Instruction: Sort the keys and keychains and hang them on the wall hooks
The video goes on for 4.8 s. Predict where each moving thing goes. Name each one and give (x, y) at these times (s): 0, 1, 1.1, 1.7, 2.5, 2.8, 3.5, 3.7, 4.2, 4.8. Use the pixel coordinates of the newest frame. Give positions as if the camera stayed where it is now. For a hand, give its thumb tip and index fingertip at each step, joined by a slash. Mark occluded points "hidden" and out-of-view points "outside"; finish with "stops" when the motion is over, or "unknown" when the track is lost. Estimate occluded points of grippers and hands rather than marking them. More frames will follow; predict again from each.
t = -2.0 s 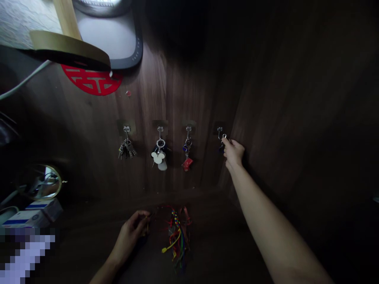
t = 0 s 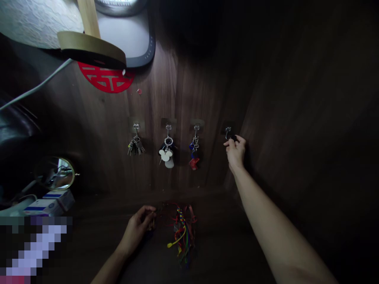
black keychain with ring and key: (232, 139) (225, 148) stops
blue-headed key on yellow loop: (151, 224) (152, 222) (152, 222) (151, 220) (154, 217) (158, 213) (199, 186) (221, 167) (229, 146) (225, 151)
left hand: (156, 212)/(155, 212) (155, 213)/(155, 211) (154, 213)/(154, 210) (147, 212)/(149, 203) (149, 217)/(153, 209) (149, 215)/(155, 213) (152, 216)/(156, 217) (153, 216)/(156, 217) (152, 213)/(155, 214) (151, 213)/(154, 214)
right hand: (230, 138)/(234, 138) (213, 163)/(217, 165) (205, 174)/(208, 174) (158, 203)/(156, 199) (154, 210)/(154, 214) (159, 207)/(161, 211) (201, 181)/(201, 184) (223, 161)/(222, 166) (231, 141)/(231, 145) (221, 158)/(225, 161)

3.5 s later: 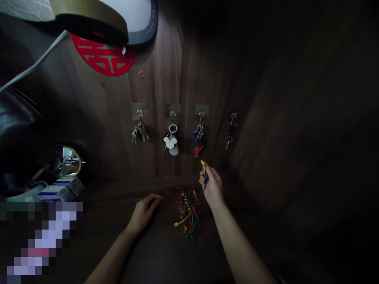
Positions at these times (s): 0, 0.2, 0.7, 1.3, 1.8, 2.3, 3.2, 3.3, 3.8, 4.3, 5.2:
blue-headed key on yellow loop: (205, 171) (227, 152) (235, 132) (231, 137) stops
silver key on red cord: (174, 193) (174, 193) (174, 193) (174, 193) (174, 193) (174, 193) (170, 202) (170, 203) (169, 207) (166, 204) (161, 201)
multicolored braided tassel keychain: (188, 215) (188, 215) (188, 215) (188, 215) (188, 215) (188, 215) (184, 227) (184, 227) (183, 225) (183, 226) (181, 231)
left hand: (160, 200)/(163, 201) (160, 199)/(163, 201) (160, 197)/(162, 198) (159, 197)/(161, 198) (158, 199)/(161, 199) (156, 198)/(159, 197) (171, 218)/(172, 212) (170, 217)/(171, 214) (167, 210)/(166, 209) (161, 201)/(160, 205) (148, 190)/(149, 189)
right hand: (206, 167)/(206, 170) (229, 147)/(228, 152) (237, 127)/(237, 132) (226, 145)/(230, 147) (204, 175)/(206, 173) (183, 195)/(181, 190) (175, 202)/(168, 199) (177, 201)/(170, 199) (181, 194)/(175, 196) (176, 199)/(170, 200) (168, 199)/(167, 207)

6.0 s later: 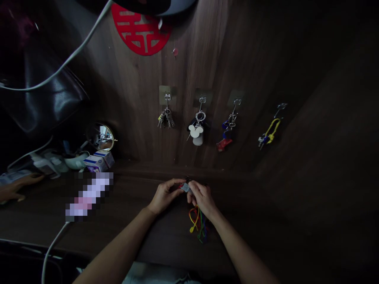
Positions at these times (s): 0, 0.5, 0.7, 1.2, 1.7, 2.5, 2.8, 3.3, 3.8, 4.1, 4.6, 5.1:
silver key on red cord: (184, 187) (180, 184) (183, 184) (185, 184) (181, 187) (185, 191) (196, 186) (249, 164) (287, 130) (279, 130) (274, 131) (274, 132)
left hand: (184, 191)/(185, 182) (184, 190)/(183, 181) (183, 185)/(183, 188) (182, 185)/(181, 190) (185, 190)/(184, 194) (180, 183)/(180, 184) (183, 186)/(183, 187) (186, 188)/(184, 190) (186, 187)/(185, 189) (186, 185)/(184, 188) stops
right hand: (189, 183)/(186, 192) (190, 187)/(182, 182) (191, 188)/(182, 182) (201, 182)/(193, 175) (184, 190)/(180, 185) (189, 188)/(188, 190) (202, 179)/(201, 182) (257, 159)/(251, 154) (292, 128)/(285, 120) (284, 121)/(278, 116) (269, 138)/(270, 130) (243, 166)/(240, 157)

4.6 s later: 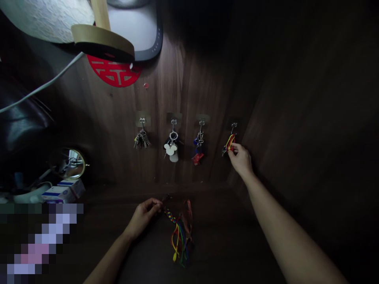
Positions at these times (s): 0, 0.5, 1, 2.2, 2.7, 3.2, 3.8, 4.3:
silver key on red cord: (185, 220) (185, 220) (185, 220) (176, 209) (170, 211) (169, 212) (175, 208) (176, 206)
multicolored braided tassel keychain: (179, 236) (179, 236) (178, 240) (172, 243) (170, 240) stops
left hand: (162, 204)/(162, 207) (161, 206)/(162, 209) (166, 220)/(174, 213) (172, 215)/(176, 208) (167, 207)/(174, 208) (166, 211)/(172, 201) (171, 214)/(177, 206) (172, 215)/(179, 216)
right hand: (229, 151)/(229, 145) (214, 178)/(211, 170) (187, 204)/(180, 205) (179, 204)/(178, 203) (179, 201)/(179, 201) (178, 200)/(178, 201) (181, 201)/(181, 201) (183, 200)/(184, 200)

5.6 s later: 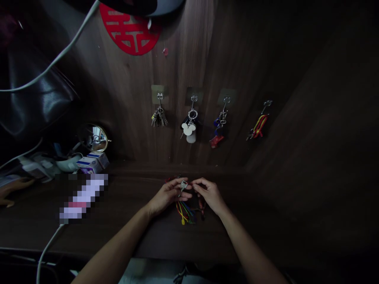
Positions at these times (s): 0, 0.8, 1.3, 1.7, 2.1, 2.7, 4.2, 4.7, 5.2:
silver key on red cord: (185, 187) (212, 183) (261, 152) (268, 126) (263, 125) (260, 126) stops
brown strap keychain: (201, 205) (201, 205) (201, 205) (201, 205) (201, 205) (201, 205) (201, 205) (198, 193) (190, 182)
left hand: (183, 193)/(187, 180) (186, 191)/(188, 184) (188, 190)/(189, 183) (187, 188)/(189, 183) (186, 187)/(188, 183) (186, 188)/(188, 183) (163, 175)/(162, 172) (181, 185)/(185, 180) (190, 191)/(191, 181)
right hand: (192, 185)/(192, 185) (216, 175)/(214, 174) (266, 146)/(266, 143) (269, 120)/(269, 114) (262, 118)/(265, 114) (258, 137)/(259, 130) (207, 184)/(206, 180) (201, 176)/(203, 180) (206, 176)/(205, 174)

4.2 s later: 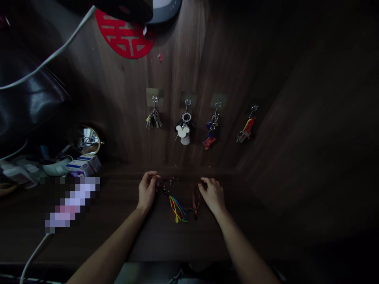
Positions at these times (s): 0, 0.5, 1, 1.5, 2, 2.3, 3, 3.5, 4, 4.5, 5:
brown strap keychain: (196, 199) (192, 193) (185, 183) (185, 175) (185, 174) (187, 173) (189, 175) (190, 177) (226, 173) (250, 143) (255, 126)
multicolored braided tassel keychain: (175, 206) (176, 213) (176, 213) (176, 213) (176, 213) (176, 213) (176, 213) (176, 213) (177, 214) (179, 213) (180, 210)
left hand: (158, 176)/(157, 174) (176, 186)/(179, 181) (184, 192)/(185, 182) (174, 182)/(178, 176) (174, 182)/(177, 177) (174, 183)/(179, 177) (176, 188)/(175, 172) (176, 186)/(174, 173) (178, 185)/(177, 182) stops
right hand: (201, 185)/(199, 181) (195, 176)/(196, 180) (200, 176)/(199, 174) (200, 174)/(201, 171) (201, 174)/(201, 167) (201, 176)/(203, 164) (205, 174)/(206, 165) (208, 173)/(209, 168) (233, 161)/(234, 160) (260, 135)/(258, 130) (258, 122)/(253, 111)

